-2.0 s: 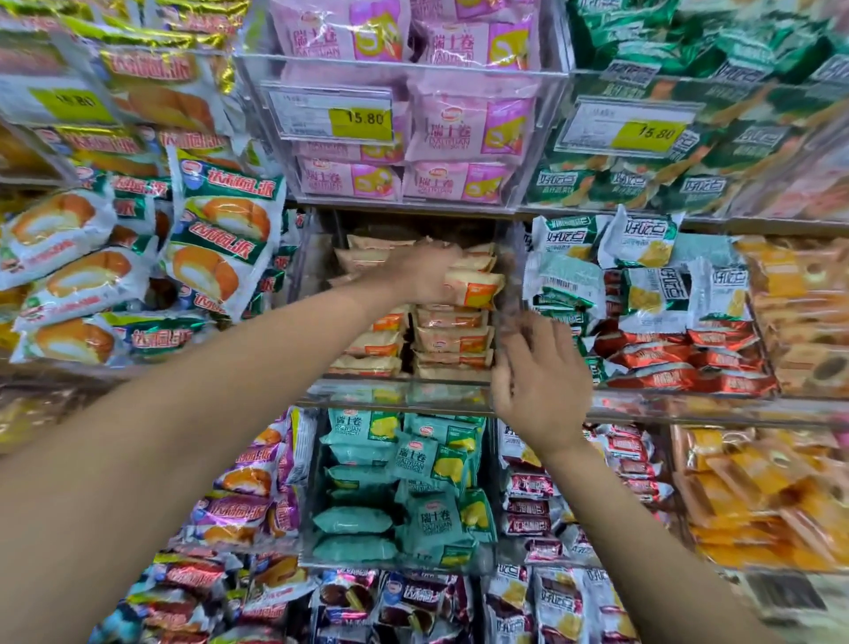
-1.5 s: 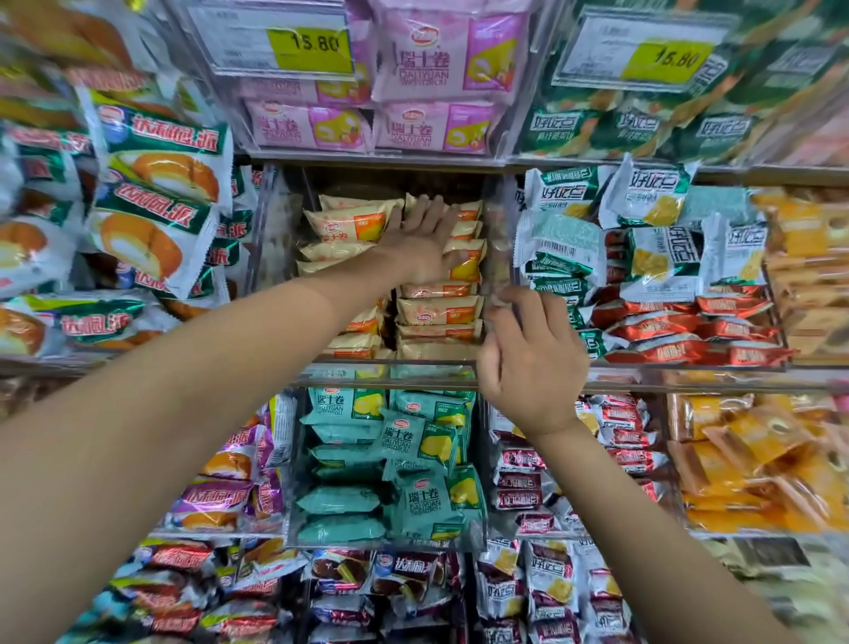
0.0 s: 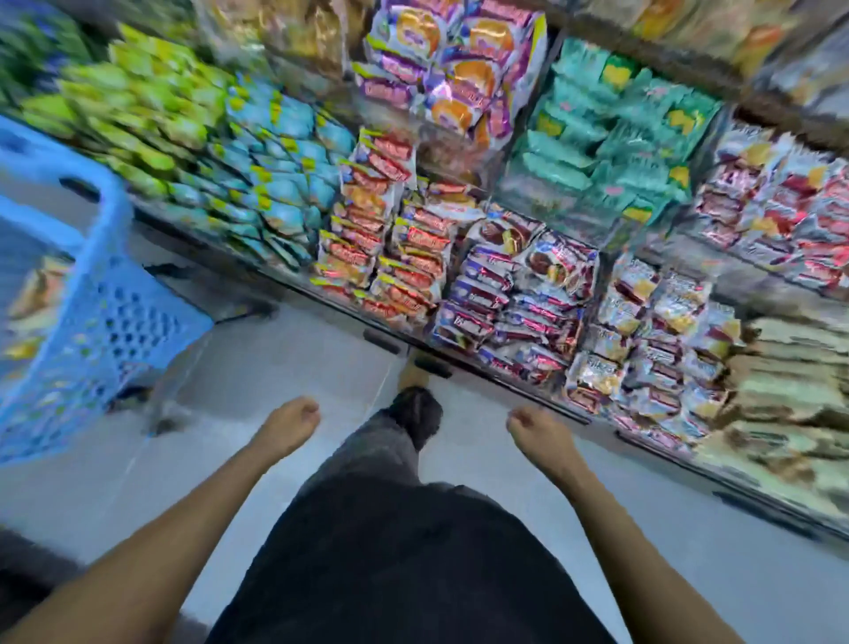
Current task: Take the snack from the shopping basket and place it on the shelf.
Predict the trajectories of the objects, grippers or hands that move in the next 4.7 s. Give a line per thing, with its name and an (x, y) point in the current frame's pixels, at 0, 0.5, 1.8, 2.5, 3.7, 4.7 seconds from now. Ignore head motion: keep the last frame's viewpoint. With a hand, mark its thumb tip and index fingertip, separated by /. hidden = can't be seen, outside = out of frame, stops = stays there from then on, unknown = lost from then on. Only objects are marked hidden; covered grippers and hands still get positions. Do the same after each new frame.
beige Swiss roll snack pack: hidden hidden (58, 395) (11, 365) (44, 339) (46, 300)
beige Swiss roll snack pack: hidden hidden outside outside outside (52, 308)
beige Swiss roll snack packs: hidden hidden (21, 340) hidden hidden (58, 344)
left hand: (315, 419)/(317, 419) outside (36, 408)/(37, 402) outside/(20, 378) (15, 389)/outside (36, 357)/(40, 349)
right hand: (513, 423)/(514, 437) (369, 523)/(368, 540) (30, 334)/(38, 344) outside/(15, 351) (40, 339)/(48, 333) (41, 302)/(51, 299)

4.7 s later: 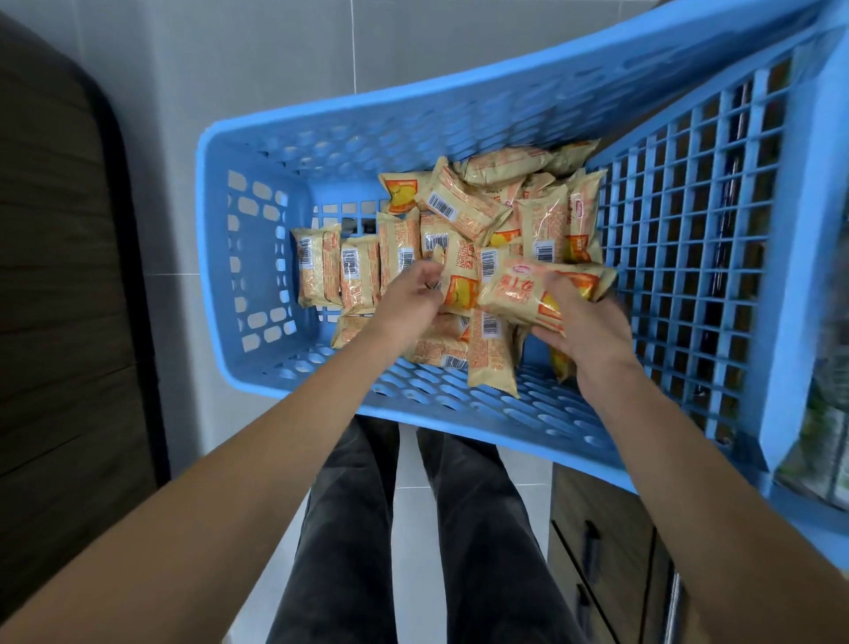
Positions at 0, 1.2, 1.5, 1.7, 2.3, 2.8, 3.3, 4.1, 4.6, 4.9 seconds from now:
beige Swiss roll snack pack: (547, 276) (689, 442) outside outside hidden hidden hidden hidden hidden hidden
beige Swiss roll snack pack: (539, 296) (666, 450) outside outside outside hidden hidden hidden hidden hidden
beige Swiss roll snack packs: (458, 275) (457, 332) outside outside hidden hidden hidden hidden hidden hidden
left hand: (437, 290)/(444, 265) (481, 290)/(430, 260) outside outside unknown
right hand: (541, 272)/(550, 280) (686, 421)/(705, 415) outside outside unknown

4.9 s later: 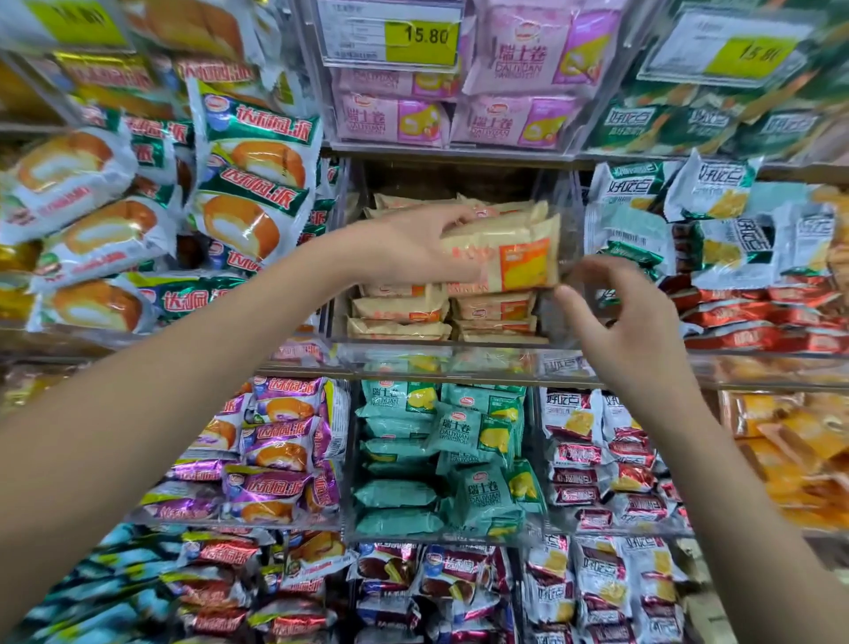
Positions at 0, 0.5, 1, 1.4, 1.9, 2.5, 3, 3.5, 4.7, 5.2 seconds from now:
beige Swiss roll snack pack: (496, 226) (517, 269) (517, 278) (516, 286) (506, 312) hidden hidden hidden hidden hidden
beige Swiss roll snack pack: (499, 256) (517, 295) (512, 305) (512, 319) (507, 335) hidden hidden hidden hidden hidden
left hand: (495, 269)/(491, 228) (510, 304)/(507, 261) (504, 311)/(521, 249) (506, 328)/(516, 251) (442, 380)/(458, 359) outside outside outside outside outside
right hand: (558, 284)/(565, 263) (571, 323)/(568, 313) (573, 328)/(571, 310) (572, 327)/(573, 307) (514, 388)/(513, 377) outside outside outside outside outside

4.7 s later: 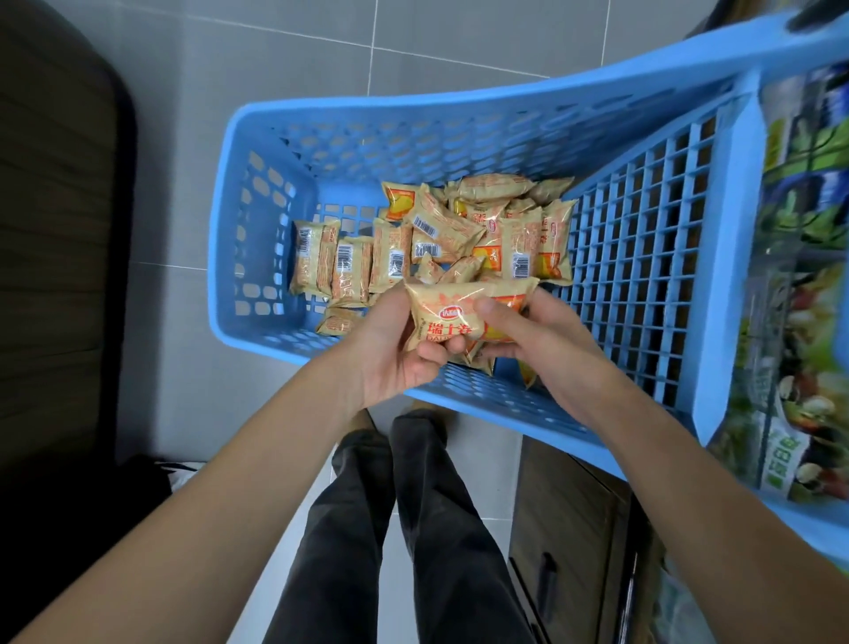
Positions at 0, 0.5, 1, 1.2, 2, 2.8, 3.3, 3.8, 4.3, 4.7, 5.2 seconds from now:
beige Swiss roll snack pack: (467, 309) (521, 310) (585, 301) (587, 301) (550, 288) (590, 276) (620, 278) (662, 300) outside hidden hidden
beige Swiss roll snack pack: hidden hidden (482, 329) (476, 330) (513, 299) (581, 288) (611, 300) (644, 330) outside outside hidden
beige Swiss roll snack pack: (519, 247) (519, 247) (519, 247) (519, 247) (519, 247) (519, 247) (510, 251) (513, 294) outside outside hidden
left hand: (431, 289)/(467, 318) (483, 271)/(477, 276) (493, 343)/(467, 310) (478, 319)/(459, 308) (495, 270)/(485, 291) (494, 286)/(504, 288) (525, 281)/(521, 240) (506, 308)/(518, 277) outside outside unknown
right hand: (474, 299)/(470, 289) (520, 307)/(529, 289) (582, 299)/(596, 291) (580, 301)/(590, 288) (548, 276)/(536, 267) (565, 283)/(584, 272) (591, 304)/(627, 280) (620, 330)/(669, 308) outside unknown

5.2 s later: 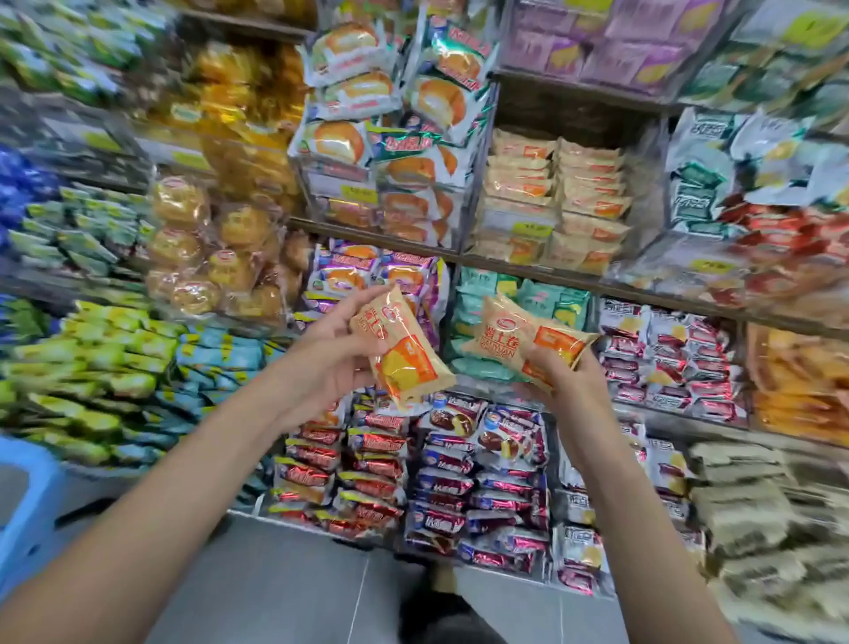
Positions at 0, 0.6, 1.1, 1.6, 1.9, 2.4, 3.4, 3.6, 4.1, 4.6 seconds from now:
beige Swiss roll snack pack: (533, 332) (748, 208) (685, 142) (664, 154) (666, 151) (664, 152) (581, 131) (567, 131) (559, 120) (549, 118)
beige Swiss roll snack pack: (528, 344) (739, 220) (675, 154) (656, 166) (658, 164) (656, 164) (578, 143) (563, 143) (555, 136) (539, 142)
beige Swiss roll snack pack: (399, 348) (606, 147) (557, 120) (548, 124) (561, 121) (549, 119) (550, 107) stops
left hand: (390, 351)/(398, 293) (579, 144)/(559, 125) (537, 121)/(532, 116) (515, 123)/(512, 116) (529, 129)/(549, 106) (520, 128)/(533, 113) (576, 155)/(562, 149) (559, 153)/(548, 143) (547, 137)/(540, 119) (521, 144)/(529, 113)
right hand: (521, 346)/(530, 331) (722, 229)/(739, 215) (656, 163)/(676, 145) (645, 172)/(660, 159) (644, 174)/(661, 160) (641, 177)/(657, 164) (570, 145)/(580, 141) (577, 152)/(582, 159) (590, 201)/(578, 213) (593, 200)/(583, 215)

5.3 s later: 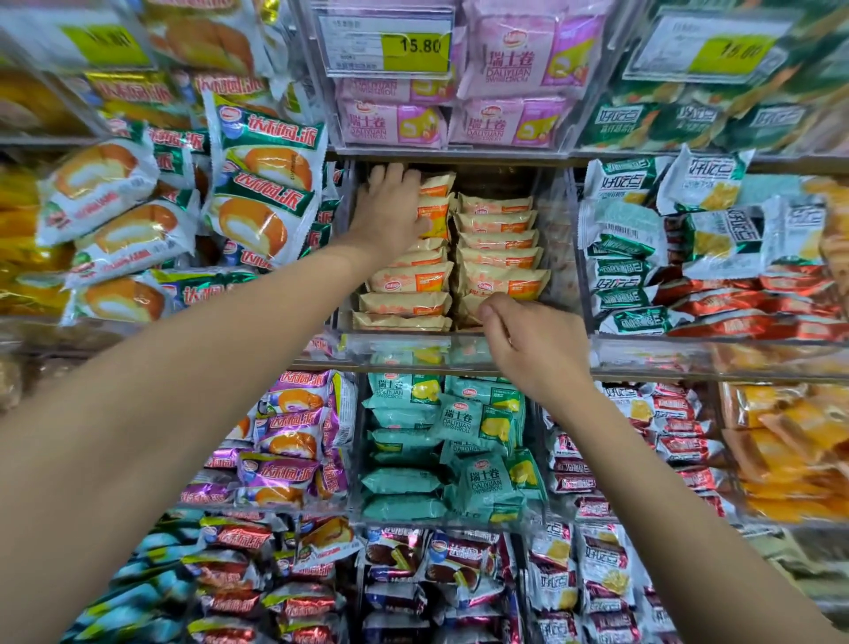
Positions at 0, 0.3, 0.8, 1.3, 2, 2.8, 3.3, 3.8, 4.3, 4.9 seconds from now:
beige Swiss roll snack pack: (427, 202) (407, 224) hidden hidden hidden hidden hidden hidden hidden hidden
beige Swiss roll snack pack: (424, 220) (407, 240) hidden hidden hidden hidden hidden hidden hidden hidden
left hand: (427, 215)/(416, 181) (416, 309)/(425, 286) outside outside outside outside outside outside outside outside
right hand: (487, 306)/(487, 317) (487, 354)/(489, 322) outside outside outside outside outside outside outside outside

